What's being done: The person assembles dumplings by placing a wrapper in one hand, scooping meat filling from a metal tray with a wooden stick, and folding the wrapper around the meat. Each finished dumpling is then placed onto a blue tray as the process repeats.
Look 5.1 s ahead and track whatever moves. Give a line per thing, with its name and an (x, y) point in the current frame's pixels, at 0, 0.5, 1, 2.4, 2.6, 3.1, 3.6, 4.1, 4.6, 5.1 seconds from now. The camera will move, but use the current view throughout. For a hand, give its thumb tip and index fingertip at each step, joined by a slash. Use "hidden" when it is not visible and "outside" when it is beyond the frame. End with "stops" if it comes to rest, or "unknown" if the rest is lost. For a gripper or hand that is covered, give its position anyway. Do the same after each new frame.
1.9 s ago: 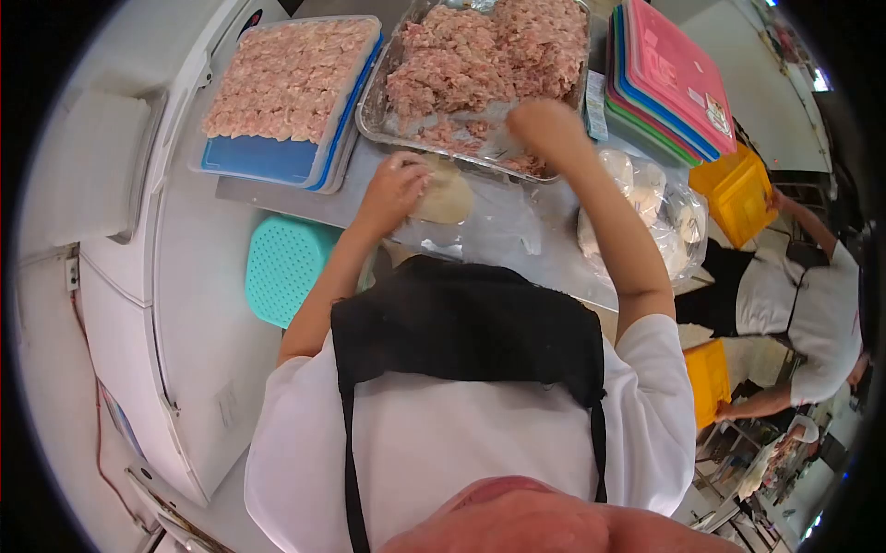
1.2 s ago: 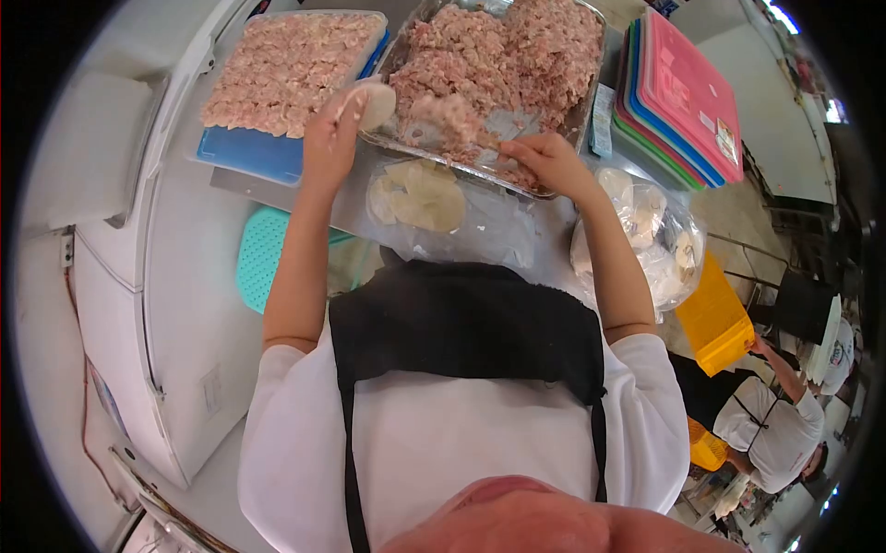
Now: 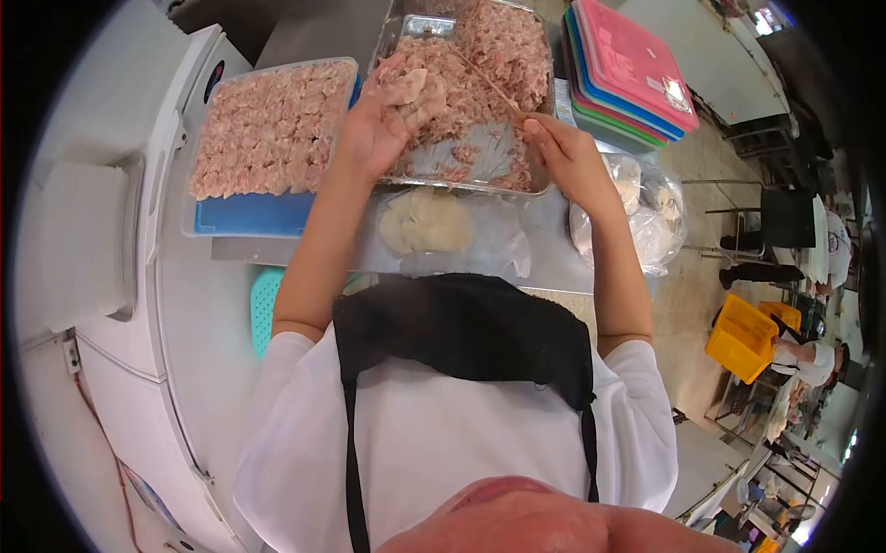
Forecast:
flat wooden-handled spreading stick: (501, 94) (467, 139) (517, 111) (518, 120) (525, 110) (531, 117) (513, 130) (471, 187) (478, 185) (511, 133)
round dumpling wrapper (dumpling): (414, 94) (428, 127) (429, 106) (435, 101) (449, 112) (439, 123) (327, 137) (306, 200) (316, 190) (310, 187)
left hand: (389, 79)/(405, 59) (443, 146)/(450, 118) (456, 140)/(436, 100) (470, 130)/(449, 92) (481, 135)/(472, 91) (470, 154)/(458, 114) (352, 172)/(338, 141) (311, 217)/(297, 173) (318, 203)/(303, 158) (318, 205)/(301, 163)
right hand: (523, 127)/(514, 129) (512, 156)/(503, 143) (543, 129)/(533, 120) (544, 129)/(537, 123) (565, 134)/(549, 121) (576, 140)/(565, 123) (550, 170)/(540, 153) (489, 232)/(482, 216) (489, 229)/(484, 213) (540, 141)/(545, 136)

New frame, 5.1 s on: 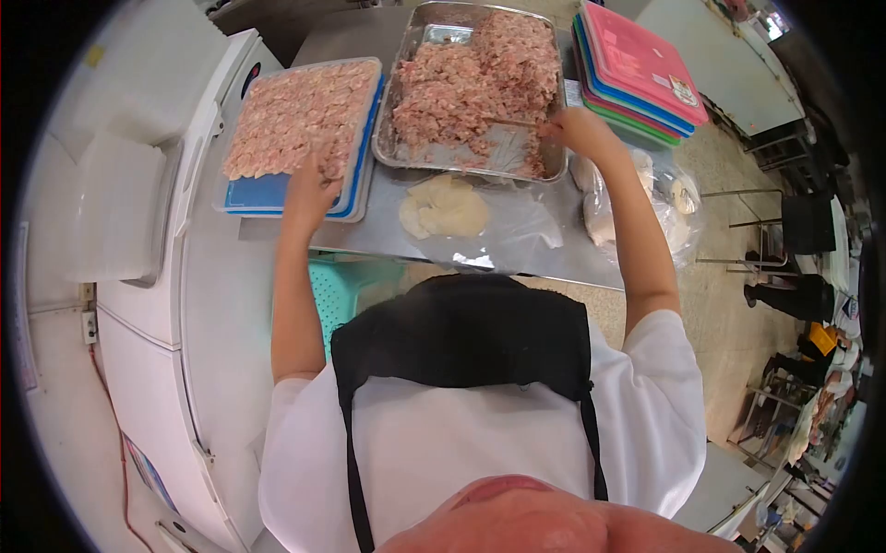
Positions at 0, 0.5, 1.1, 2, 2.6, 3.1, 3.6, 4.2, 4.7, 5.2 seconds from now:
flat wooden-handled spreading stick: (521, 123) (526, 128) (481, 160) (456, 158) (502, 105) (488, 139) (491, 125) (498, 128) (504, 118) (498, 110)
round dumpling wrapper (dumpling): hidden (459, 203) (431, 178) (414, 185) (459, 129) (439, 121) (435, 102) (461, 121) (433, 100) (445, 109)
left hand: (340, 181)/(327, 142) (453, 203)/(453, 189) (423, 162)/(425, 159) (412, 158)/(422, 167) (452, 118)/(453, 103) (388, 96)/(433, 90) (421, 86)/(441, 77) (481, 138)/(477, 104) (455, 118)/(435, 94) (463, 128)/(457, 100)
right hand: (548, 129)/(553, 125) (541, 140)/(547, 140) (501, 165)/(512, 168) (480, 156)/(491, 163) (516, 123)/(500, 128) (518, 159)/(516, 149) (533, 142)/(528, 131) (542, 149)/(528, 137) (538, 121)/(529, 114) (533, 119)/(524, 107)

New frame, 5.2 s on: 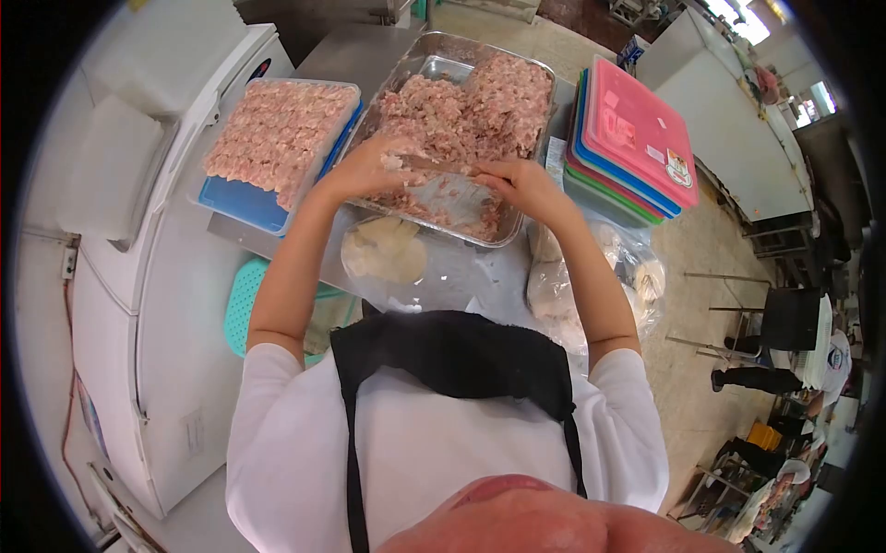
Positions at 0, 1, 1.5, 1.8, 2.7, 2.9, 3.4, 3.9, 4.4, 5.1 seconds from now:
flat wooden-handled spreading stick: (446, 166) (402, 190) (322, 216) (361, 246) (395, 215) (410, 200) (404, 199) (415, 205) (410, 209) (412, 186)
round dumpling wrapper (dumpling): (399, 155) (365, 172) (242, 192) (269, 209) (280, 218) stops
round dumpling wrapper (dumpling): hidden hidden hidden hidden hidden hidden hidden (394, 249) (365, 238) (384, 260)
left hand: (409, 178)/(413, 146) (368, 204)/(376, 163) (250, 217)/(253, 192) (259, 221)/(273, 183) (262, 206)/(277, 165) (258, 191)/(264, 156) (260, 197)/(266, 163) (389, 271)/(387, 260) (364, 227)/(363, 219) (376, 271)/(374, 259)
right hand: (478, 181)/(476, 165) (443, 212)/(447, 194) (334, 240)/(345, 220) (367, 288)/(379, 276) (419, 231)/(423, 223) (439, 212)/(439, 206) (427, 210)/(418, 198) (443, 200)/(447, 201) (443, 212)/(455, 211) (420, 191)/(433, 196)

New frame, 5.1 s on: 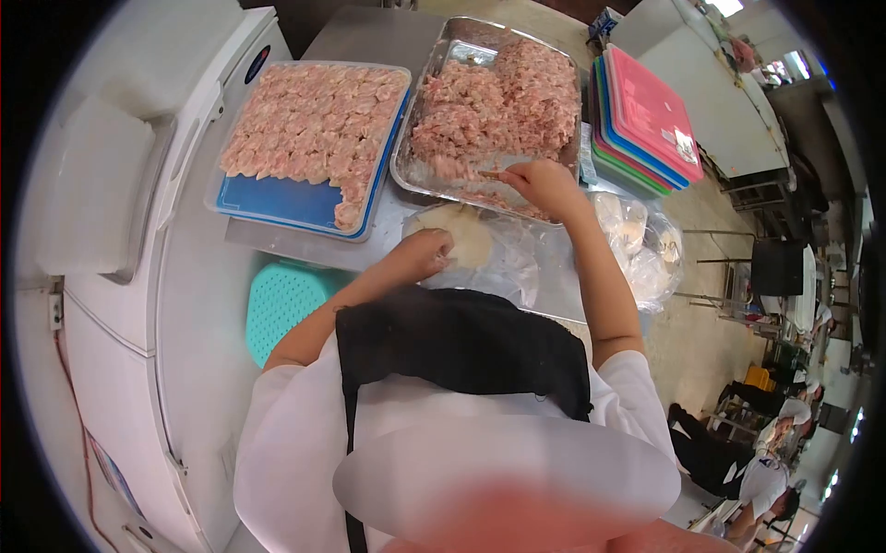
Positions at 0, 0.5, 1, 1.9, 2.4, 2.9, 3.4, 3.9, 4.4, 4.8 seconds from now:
flat wooden-handled spreading stick: (487, 174) (528, 163) (528, 181) (563, 183) (514, 153) (530, 176) (571, 160) (451, 170) (446, 217) (467, 200)
round dumpling wrapper (dumpling): (457, 249) (478, 180) (463, 149) (508, 163) (462, 149) (489, 157) (473, 155) (291, 163) (328, 187) (328, 191)
left hand: (449, 261)/(446, 248) (467, 174)/(475, 156) (420, 122)/(469, 121) (522, 188)/(528, 141) (471, 158)/(470, 145) (501, 182)/(501, 155) (495, 184)/(488, 142) (306, 190)/(299, 165) (335, 196)/(325, 156) (323, 207)/(315, 174)
right hand: (500, 179)/(506, 183) (543, 177)/(526, 186) (550, 206)/(549, 197) (598, 214)/(582, 202) (535, 176)/(528, 159) (565, 200)/(552, 184) (609, 202)/(597, 183) (491, 212)/(491, 191) (463, 258)/(467, 243) (487, 239)/(488, 226)

